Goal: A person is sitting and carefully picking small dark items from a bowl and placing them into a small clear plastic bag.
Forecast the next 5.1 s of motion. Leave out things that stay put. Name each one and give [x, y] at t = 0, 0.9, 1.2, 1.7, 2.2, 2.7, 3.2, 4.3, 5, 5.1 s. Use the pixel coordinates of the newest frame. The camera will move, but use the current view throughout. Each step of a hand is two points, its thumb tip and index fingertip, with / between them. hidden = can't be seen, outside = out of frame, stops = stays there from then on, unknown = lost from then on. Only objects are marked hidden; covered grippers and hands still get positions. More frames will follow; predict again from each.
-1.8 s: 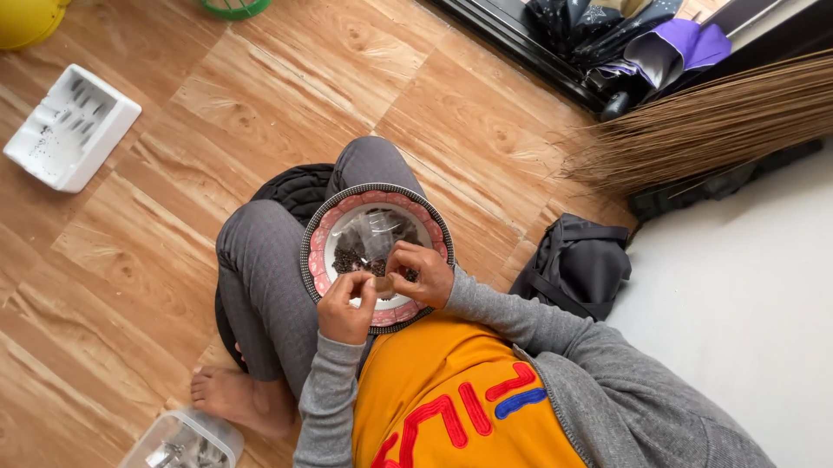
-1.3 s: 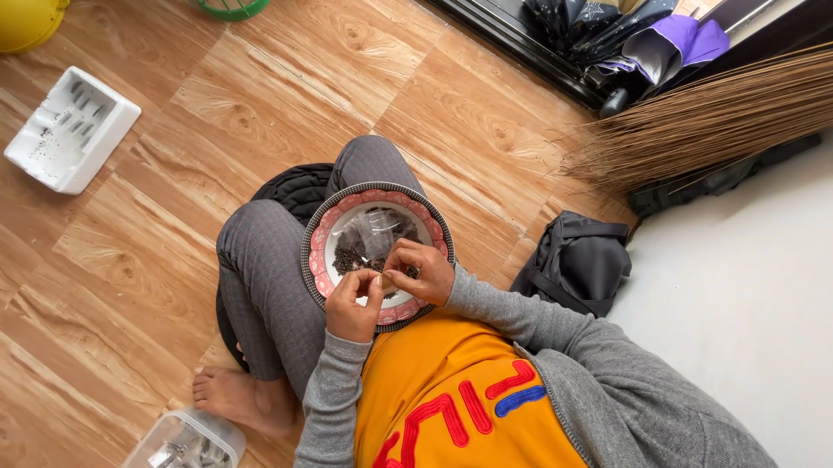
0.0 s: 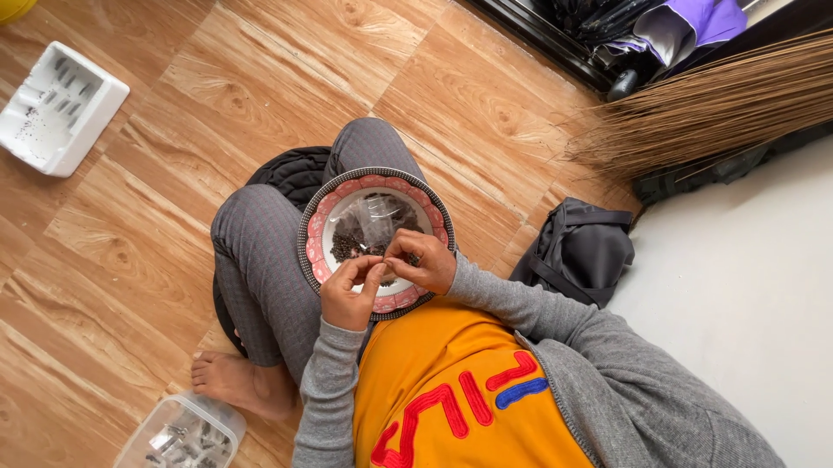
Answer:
left hand: [383, 265]/[379, 260] [361, 260]/[361, 258] [368, 264]/[367, 260] [368, 277]/[376, 273] [361, 262]/[358, 254] [357, 261]/[354, 252] [359, 262]/[356, 254] [364, 263]/[361, 258] stops
right hand: [384, 260]/[390, 263] [374, 256]/[372, 255] [382, 254]/[385, 257] [387, 267]/[380, 258] [393, 250]/[393, 239] [391, 246]/[383, 235] [389, 257]/[381, 236] stops

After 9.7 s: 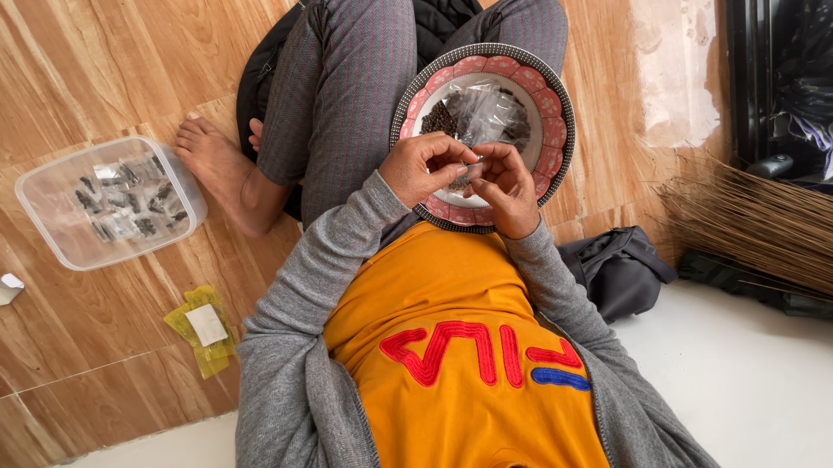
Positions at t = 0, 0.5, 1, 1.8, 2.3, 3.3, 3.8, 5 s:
left hand: [466, 167]/[474, 159] [466, 166]/[474, 157] [465, 164]/[473, 157] [466, 166]/[474, 159] [470, 163]/[474, 152] [458, 162]/[468, 142] [456, 153]/[468, 140] [475, 163]/[474, 161]
right hand: [473, 183]/[480, 147] [470, 186]/[478, 147] [476, 184]/[479, 148] [469, 183]/[477, 148] [468, 172]/[469, 167] [501, 152]/[476, 150] [490, 171]/[487, 146] [484, 169]/[483, 168]

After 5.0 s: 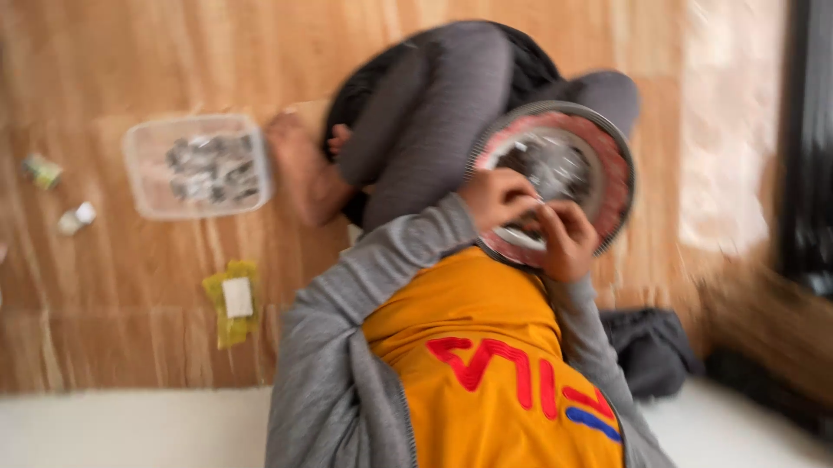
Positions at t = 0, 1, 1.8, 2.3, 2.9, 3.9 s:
small clear plastic bag of dark seeds: [534, 216] [530, 233] [214, 174] [244, 172] hidden hidden
left hand: [537, 200]/[536, 198] [526, 217]/[526, 216] [204, 181]/[204, 169] [248, 180]/[253, 171] [237, 153]/[237, 145] [540, 157]/[536, 151]
right hand: [543, 208]/[541, 207] [541, 223]/[541, 226] [552, 216]/[550, 221] [550, 217]/[549, 221] [546, 217]/[548, 222] [602, 198]/[603, 199]

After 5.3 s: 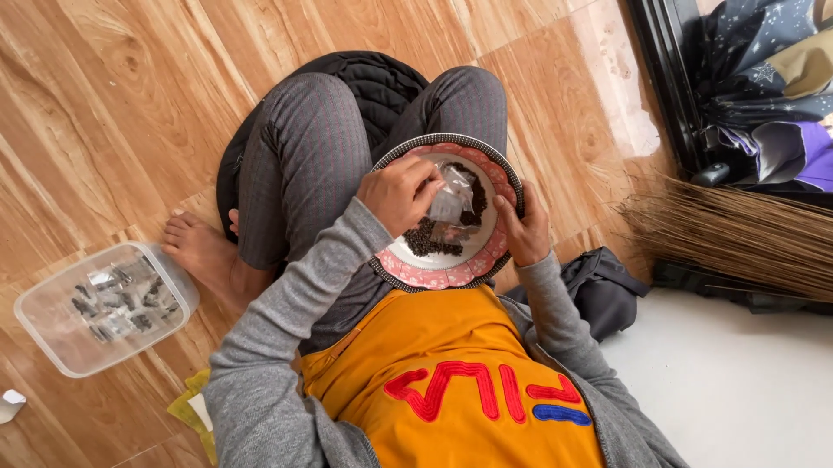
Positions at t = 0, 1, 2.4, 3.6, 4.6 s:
small clear plastic bag: [449, 198] [482, 194] [471, 206] [476, 224] [471, 213]
left hand: [441, 184]/[434, 183] [480, 184]/[466, 184] [477, 217]/[475, 170] [475, 214]/[478, 210] [463, 209]/[462, 182]
right hand: [498, 191]/[504, 179] [499, 191]/[506, 179] [482, 209]/[480, 203] [474, 229]/[489, 219] [488, 217]/[477, 217]

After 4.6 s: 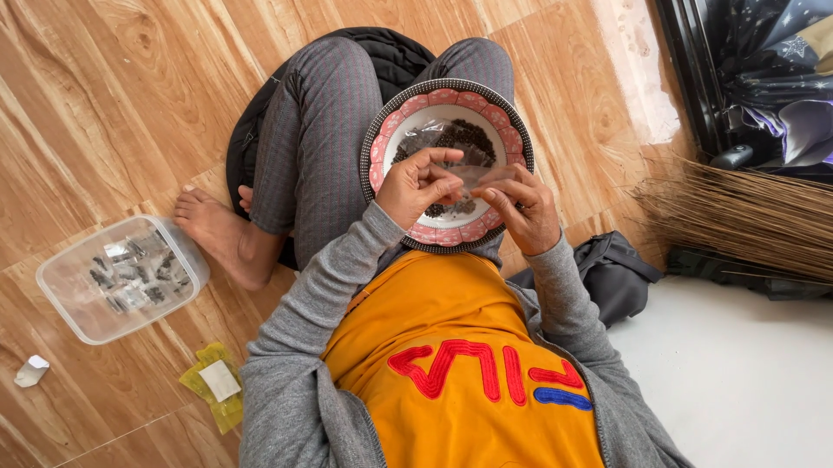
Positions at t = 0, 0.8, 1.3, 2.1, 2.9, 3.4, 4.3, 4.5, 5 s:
small clear plastic bag: [469, 186] [461, 184] [460, 186] [420, 141] [413, 137] [421, 142] [445, 180] stops
left hand: [461, 183]/[461, 155] [473, 193]/[472, 154] [471, 196]/[468, 158] [435, 156]/[411, 118] [431, 155]/[410, 118] [431, 157]/[411, 120] [452, 197]/[457, 154] stops
right hand: [484, 189]/[474, 190] [465, 200]/[464, 189] [490, 188]/[492, 172] [459, 196]/[465, 160] [442, 160]/[431, 147] [444, 157]/[444, 155] [469, 183]/[465, 174] stops

